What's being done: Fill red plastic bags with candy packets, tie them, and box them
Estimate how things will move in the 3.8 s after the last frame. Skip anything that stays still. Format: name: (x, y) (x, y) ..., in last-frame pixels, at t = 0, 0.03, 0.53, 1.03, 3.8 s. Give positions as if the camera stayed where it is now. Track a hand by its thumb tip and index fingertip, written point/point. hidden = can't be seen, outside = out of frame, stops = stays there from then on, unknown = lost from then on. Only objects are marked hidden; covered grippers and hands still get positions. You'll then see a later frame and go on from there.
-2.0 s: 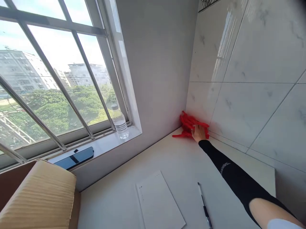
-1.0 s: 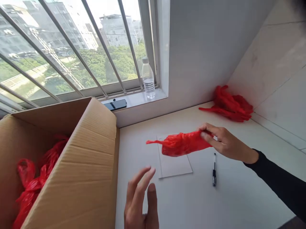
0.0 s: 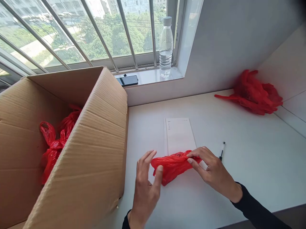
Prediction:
red plastic bag with candy: (172, 165) (173, 164) (173, 167) (177, 165) (172, 174)
left hand: (161, 166)/(159, 154) (165, 168)/(161, 152) (161, 162)/(164, 162) (162, 162)/(166, 157) (166, 173)/(164, 156)
right hand: (190, 159)/(188, 159) (190, 160)/(188, 160) (187, 161)/(184, 160) (195, 157)/(194, 156) (172, 165)/(171, 169)

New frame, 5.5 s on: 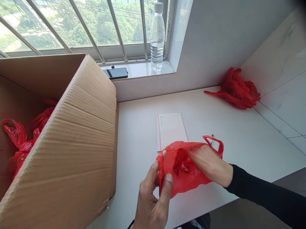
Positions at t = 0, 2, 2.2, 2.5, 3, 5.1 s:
red plastic bag with candy: (184, 169) (176, 189) (177, 179) (164, 176) (166, 177) hidden
right hand: (195, 160)/(194, 165) (181, 202)/(169, 178) (180, 163)/(167, 144) (180, 174)/(180, 176) (168, 155)/(158, 155) unknown

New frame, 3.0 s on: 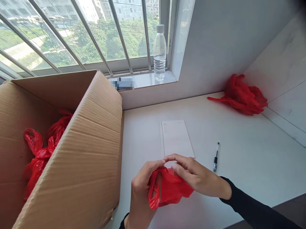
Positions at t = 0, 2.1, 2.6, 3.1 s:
red plastic bag with candy: (170, 188) hidden hidden (179, 204)

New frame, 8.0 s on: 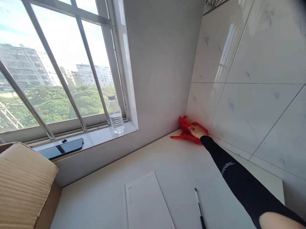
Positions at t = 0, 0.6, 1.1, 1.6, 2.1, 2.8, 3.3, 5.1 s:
red plastic bag with candy: hidden (192, 123) outside outside outside outside outside outside
right hand: (189, 126)/(190, 123) (194, 113)/(193, 108) outside outside outside outside outside outside

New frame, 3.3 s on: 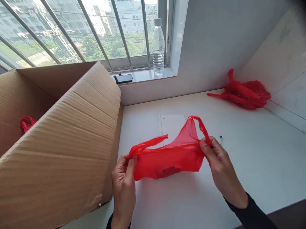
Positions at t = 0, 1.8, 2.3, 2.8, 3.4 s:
red plastic bag with candy: (168, 159) (171, 179) (175, 181) (178, 184) (175, 178)
right hand: (200, 144)/(199, 151) (181, 176)/(168, 158) unknown

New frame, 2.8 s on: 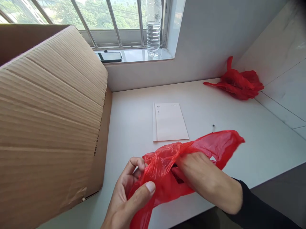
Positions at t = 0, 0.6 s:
right hand: (178, 168)/(177, 176) (185, 161)/(179, 164)

